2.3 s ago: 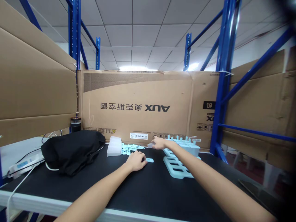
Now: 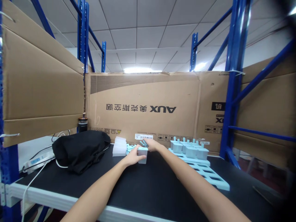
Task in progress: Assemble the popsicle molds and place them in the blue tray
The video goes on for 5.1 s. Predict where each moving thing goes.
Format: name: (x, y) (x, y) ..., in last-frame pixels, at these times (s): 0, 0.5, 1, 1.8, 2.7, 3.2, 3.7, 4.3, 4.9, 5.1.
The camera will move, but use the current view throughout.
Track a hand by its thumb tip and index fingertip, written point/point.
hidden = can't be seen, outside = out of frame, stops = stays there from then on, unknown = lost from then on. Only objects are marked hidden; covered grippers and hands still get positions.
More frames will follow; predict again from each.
translucent popsicle mold cup: (142, 157) (143, 157) (143, 156) (180, 148) hidden hidden hidden hidden (180, 151) (180, 151)
light blue mold lid: (143, 149) (143, 148) (143, 149) (180, 142) hidden hidden hidden hidden (180, 145) (180, 145)
light blue popsicle stick: (144, 143) (146, 137) (144, 142) (183, 139) hidden hidden hidden hidden (179, 141) (179, 141)
left hand: (146, 156)/(144, 150) (147, 155)/(143, 150) (146, 158)/(144, 150) (150, 164)/(150, 161) (149, 165)/(150, 165) (149, 165)/(149, 165) (149, 165)/(149, 165) (143, 159)/(143, 159) (127, 147)/(123, 139) (122, 154)/(119, 145)
right hand: (147, 149)/(143, 142) (145, 137)/(145, 137) (143, 147)/(143, 144) (178, 142)/(183, 144) (177, 148)/(182, 147) (177, 149)/(182, 147) (178, 147)/(184, 141) (171, 149)/(172, 152) (150, 154)/(147, 153) (144, 151)/(140, 149)

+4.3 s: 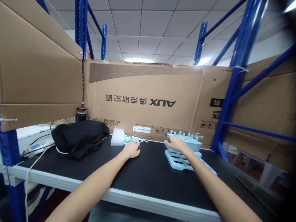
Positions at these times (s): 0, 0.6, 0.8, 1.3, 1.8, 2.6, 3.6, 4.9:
translucent popsicle mold cup: hidden (121, 133) (120, 137) (119, 137) (120, 138) (141, 142) hidden (141, 146)
light blue mold lid: hidden hidden hidden (135, 146) (140, 142) (144, 134) (140, 141) (141, 138)
left hand: (140, 149)/(140, 149) (126, 137)/(122, 130) (120, 144)/(118, 136) (117, 142)/(116, 136) (120, 143)/(120, 135) (144, 148)/(142, 132) (141, 143)/(143, 140) (141, 144)/(140, 136)
right hand: (167, 141)/(168, 143) (147, 145)/(144, 144) (141, 142)/(138, 140) (140, 149)/(137, 146) (141, 146)/(142, 145) (146, 134)/(148, 136) (143, 138)/(143, 142) (141, 142)/(141, 138)

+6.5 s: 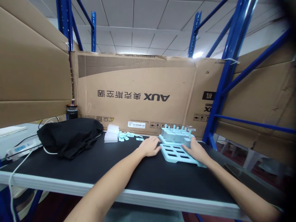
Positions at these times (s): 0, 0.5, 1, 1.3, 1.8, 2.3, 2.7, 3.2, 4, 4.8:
translucent popsicle mold cup: hidden hidden (112, 133) (112, 135) (111, 136) (111, 135) (136, 139) (135, 138) hidden hidden
light blue mold lid: (140, 139) (140, 139) (140, 139) (140, 139) (141, 139) (141, 141) (141, 134) (140, 137) (135, 141) (132, 135)
left hand: (161, 148)/(161, 143) (119, 133)/(120, 130) (112, 130)/(110, 127) (112, 131)/(108, 128) (109, 141)/(107, 135) (111, 139)/(109, 131) (138, 142)/(137, 132) (138, 145)/(136, 133) (138, 143)/(138, 141) (131, 138)/(131, 138)
right hand: (182, 144)/(188, 141) (185, 143)/(191, 140) (189, 135)/(203, 128) (144, 139)/(142, 135) (143, 141)/(142, 139) (143, 141)/(142, 142) (142, 133)/(142, 133) (139, 134)/(142, 139) (135, 139)/(136, 145) (139, 137)/(137, 136)

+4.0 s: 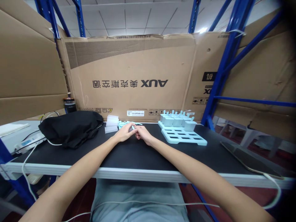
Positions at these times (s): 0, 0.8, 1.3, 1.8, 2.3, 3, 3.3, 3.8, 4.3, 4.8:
translucent popsicle mold cup: hidden hidden (128, 126) (131, 130) (131, 130) (130, 129) (136, 124) (182, 124) (179, 125) (179, 125)
light blue mold lid: (134, 127) (130, 123) (129, 123) (132, 123) (132, 123) (131, 122) (136, 117) (182, 119) (179, 121) (179, 120)
light blue popsicle stick: hidden hidden (138, 120) (136, 117) (139, 119) (132, 119) (137, 114) hidden hidden hidden
translucent popsicle mold cup: hidden hidden hidden hidden hidden hidden hidden (111, 120) (112, 120) (118, 127)
left hand: (137, 130)/(137, 128) (130, 125)/(130, 126) (131, 126)/(132, 123) (134, 130)/(133, 119) (132, 128)/(134, 120) (131, 129)/(129, 120) (133, 127)/(129, 122) (121, 125)/(121, 125) (120, 126)/(117, 126) (123, 130)/(122, 129)
right hand: (134, 126)/(135, 132) (138, 125)/(137, 124) (138, 118)/(139, 120) (137, 113)/(136, 120) (137, 120)/(136, 122) (129, 126)/(131, 119) (135, 120)/(137, 116) (180, 122)/(186, 121) (177, 124)/(182, 124) (175, 119)/(182, 111)

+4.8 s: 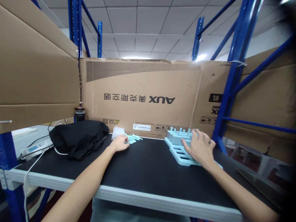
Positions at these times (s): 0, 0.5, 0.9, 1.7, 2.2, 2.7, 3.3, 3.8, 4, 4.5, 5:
translucent popsicle mold cup: (125, 140) (129, 144) (130, 138) (130, 130) (134, 135) (135, 140) (136, 141) (134, 141) (134, 142) (129, 133) (127, 134)
light blue mold lid: hidden hidden hidden (142, 135) (141, 134) (138, 139) (139, 140) (137, 140) (137, 140) (131, 132) (129, 131)
left hand: (129, 144)/(128, 142) (126, 147)/(131, 142) (131, 144)/(131, 136) (132, 133)/(128, 124) (139, 140)/(138, 130) (140, 145)/(141, 133) (139, 144)/(140, 138) (138, 144)/(140, 137) (138, 144)/(140, 138) (133, 134)/(133, 133) (131, 132)/(131, 133)
right hand: (184, 138)/(192, 129) (135, 143)/(135, 142) (143, 144)/(144, 145) (143, 136)/(144, 136) (142, 133)/(143, 137) (139, 137)/(139, 145) (139, 141)/(140, 144) (138, 140)/(141, 147) (137, 139)/(141, 148) (143, 136)/(141, 138) (137, 139)/(135, 137)

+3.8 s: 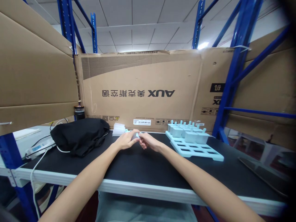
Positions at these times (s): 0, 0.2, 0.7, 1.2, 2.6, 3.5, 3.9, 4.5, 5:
translucent popsicle mold cup: (135, 137) (135, 137) (130, 129) (128, 130) (136, 139) (167, 137) (180, 137) stops
light blue mold lid: (137, 135) (137, 136) (131, 128) (129, 127) (136, 132) (166, 132) (179, 132) stops
light blue popsicle stick: hidden hidden hidden hidden (138, 127) hidden hidden (182, 128) (182, 128)
light blue mold lid: (141, 140) (141, 140) (141, 140) (141, 140) (141, 140) (141, 140) (141, 140) (141, 140) (143, 132)
left hand: (139, 139)/(140, 133) (139, 139)/(140, 133) (133, 130)/(133, 129) (131, 128)/(131, 129) (136, 139)/(132, 131) (130, 140)/(132, 140) (130, 140)/(134, 139) (124, 133)/(126, 130) (120, 132)/(117, 126)
right hand: (138, 135)/(141, 142) (137, 134)/(142, 143) (144, 132)/(142, 133) (138, 135)/(136, 133) (133, 136)/(136, 131) (178, 132)/(185, 134) (177, 136)/(182, 136) (140, 140)/(142, 137) (146, 138)/(146, 140)

